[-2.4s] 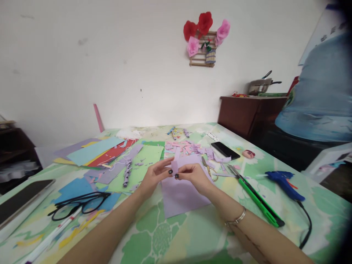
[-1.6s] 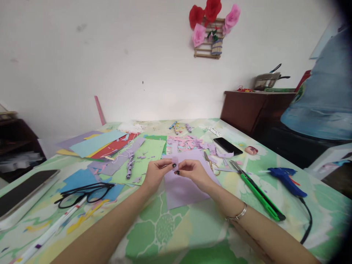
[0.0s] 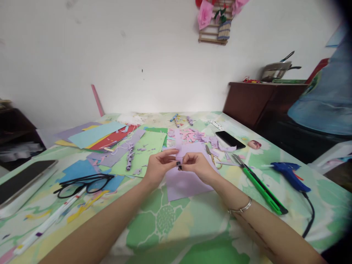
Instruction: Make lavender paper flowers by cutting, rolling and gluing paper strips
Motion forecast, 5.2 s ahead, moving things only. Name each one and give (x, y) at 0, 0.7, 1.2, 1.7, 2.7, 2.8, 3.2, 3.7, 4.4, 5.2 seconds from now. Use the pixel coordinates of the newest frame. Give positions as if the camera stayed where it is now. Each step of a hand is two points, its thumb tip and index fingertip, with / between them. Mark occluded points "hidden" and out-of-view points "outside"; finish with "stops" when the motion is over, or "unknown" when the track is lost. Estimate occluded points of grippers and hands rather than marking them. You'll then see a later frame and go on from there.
left hand: (181, 162)/(179, 152) (180, 161)/(177, 150) (180, 160)/(176, 147) (180, 160)/(174, 145) (180, 162)/(177, 148) (181, 162)/(177, 148) (180, 161)/(177, 147) (180, 161)/(176, 148) (180, 159)/(176, 149) (177, 164)/(176, 167)
right hand: (180, 168)/(185, 166) (181, 164)/(185, 161) (181, 161)/(184, 160) (181, 163)/(183, 161) (181, 163)/(184, 163) (181, 163)/(185, 163) (181, 163)/(183, 163) (180, 164)/(183, 160) (181, 161)/(185, 157) (182, 164)/(182, 163)

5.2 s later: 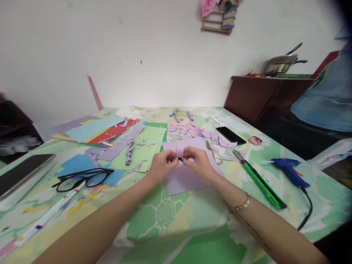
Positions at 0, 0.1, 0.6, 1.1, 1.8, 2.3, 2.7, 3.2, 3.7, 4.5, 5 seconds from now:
small lavender paper piece: (180, 152) (180, 152) (181, 152) (179, 152) (179, 155) (177, 154) (178, 154) (178, 154) (177, 150) (172, 145) (160, 84)
gold-handled scissors: (212, 151) (212, 151) (212, 151) (212, 151) (216, 152) (220, 150) (217, 134) hidden hidden hidden hidden
left hand: (177, 159)/(176, 162) (176, 160)/(175, 164) (176, 159)/(176, 163) (174, 157)/(178, 162) (177, 158)/(176, 163) (174, 155)/(173, 151) (174, 154)/(172, 151) (177, 152)/(174, 152) (177, 149)/(173, 150) (174, 143)/(172, 145) (161, 81)/(162, 86)
right hand: (183, 159)/(183, 158) (184, 160)/(183, 159) (186, 160)/(182, 156) (211, 150)/(208, 149) (214, 154)/(217, 150) (221, 149)/(221, 146) (217, 139)/(215, 132) (210, 141)/(205, 128) (196, 142)/(193, 140) (183, 159)/(184, 164) (189, 104)/(187, 121)

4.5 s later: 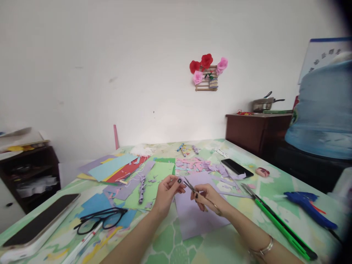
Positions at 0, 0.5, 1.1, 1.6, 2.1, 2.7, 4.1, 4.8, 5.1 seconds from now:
small lavender paper piece: (181, 180) (172, 138) (179, 142) (185, 146) (186, 148) (185, 148) (185, 148) (188, 156) (191, 157)
gold-handled scissors: (197, 194) (189, 145) (203, 152) (201, 153) (197, 154) (195, 154) (194, 155) (204, 149) (206, 150)
left hand: (183, 178)/(181, 180) (173, 137)/(173, 139) (179, 143)/(177, 143) (185, 146)/(184, 147) (186, 147)/(186, 150) (186, 147)/(186, 151) (185, 147)/(186, 150) (187, 153)/(189, 155) (189, 154)/(192, 150)
right hand: (192, 194)/(194, 201) (192, 151)/(191, 161) (197, 161)/(199, 168) (194, 164)/(197, 166) (189, 164)/(196, 167) (188, 165)/(196, 168) (187, 166)/(196, 170) (197, 154)/(196, 157) (197, 157)/(196, 158)

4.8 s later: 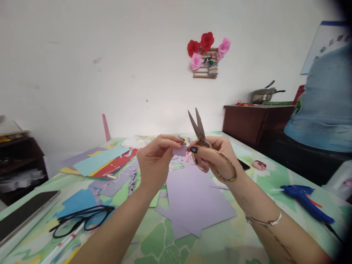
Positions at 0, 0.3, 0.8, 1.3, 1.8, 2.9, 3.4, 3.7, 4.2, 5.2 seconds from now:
small lavender paper piece: (180, 150) (184, 151) (186, 145) (187, 148) (185, 143) (173, 141) stops
gold-handled scissors: (202, 142) (202, 144) (200, 142) (200, 143) (199, 142) (190, 148) stops
left hand: (179, 146)/(182, 149) (182, 148)/(185, 142) (186, 144)/(186, 144) (189, 149)/(186, 150) (187, 145)/(183, 146) (179, 143)/(179, 142) (179, 144)/(180, 145) stops
right hand: (191, 148)/(190, 151) (191, 152)/(190, 152) (191, 149)/(192, 154) (192, 151)/(192, 151) (190, 147)/(189, 149) (185, 152)/(194, 157) (186, 151)/(193, 155) (186, 151)/(194, 156) (186, 150)/(194, 155) (190, 151)/(195, 157)

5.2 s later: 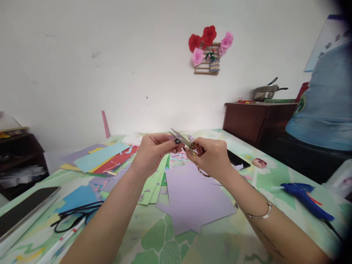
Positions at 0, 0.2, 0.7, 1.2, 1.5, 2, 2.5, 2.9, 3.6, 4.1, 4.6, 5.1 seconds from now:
gold-handled scissors: (191, 146) (191, 146) (191, 147) (191, 149) (191, 149) (192, 150) (193, 148) (198, 140) (192, 144) stops
left hand: (179, 142)/(182, 142) (179, 142)/(182, 143) (175, 145)/(178, 147) (172, 147)/(178, 148) (173, 148)/(177, 151) (174, 148)/(178, 151) (175, 148)/(179, 149) (174, 141)/(178, 138) (178, 140)/(179, 133) (181, 141)/(181, 135) (178, 139)/(178, 133) (176, 141)/(177, 133)
right hand: (191, 148)/(196, 154) (190, 148)/(196, 154) (188, 149)/(196, 153) (188, 151)/(196, 155) (189, 153)/(196, 155) (190, 153)/(198, 155) (190, 150)/(199, 154) (189, 144)/(207, 149) (183, 148)/(196, 151) (184, 146)/(196, 150) (185, 148)/(196, 151) (183, 150)/(197, 152)

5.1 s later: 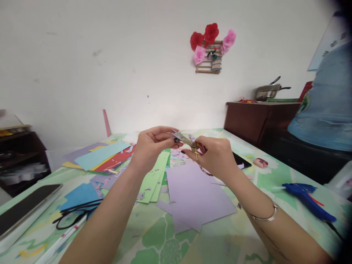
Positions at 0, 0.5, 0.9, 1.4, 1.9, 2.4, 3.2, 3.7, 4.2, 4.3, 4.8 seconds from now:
small lavender paper piece: (177, 136) (176, 137) (176, 139) (185, 150) (189, 143) (179, 133) (175, 129) stops
gold-handled scissors: (193, 144) (193, 146) (196, 143) (197, 141) (205, 135) (198, 141) (192, 145) stops
left hand: (178, 140)/(178, 132) (176, 141)/(179, 133) (177, 140)/(178, 133) (186, 148)/(184, 144) (190, 152)/(191, 149) (183, 138)/(182, 140) (180, 135)/(176, 136) (181, 136)/(177, 138) (180, 137)/(177, 139) (180, 136)/(177, 138) (178, 134)/(177, 136)
right hand: (184, 149)/(198, 152) (187, 151)/(200, 153) (189, 147)/(203, 153) (188, 148)/(189, 150) (196, 142)/(196, 143) (190, 145)/(196, 150) (189, 148)/(196, 155) stops

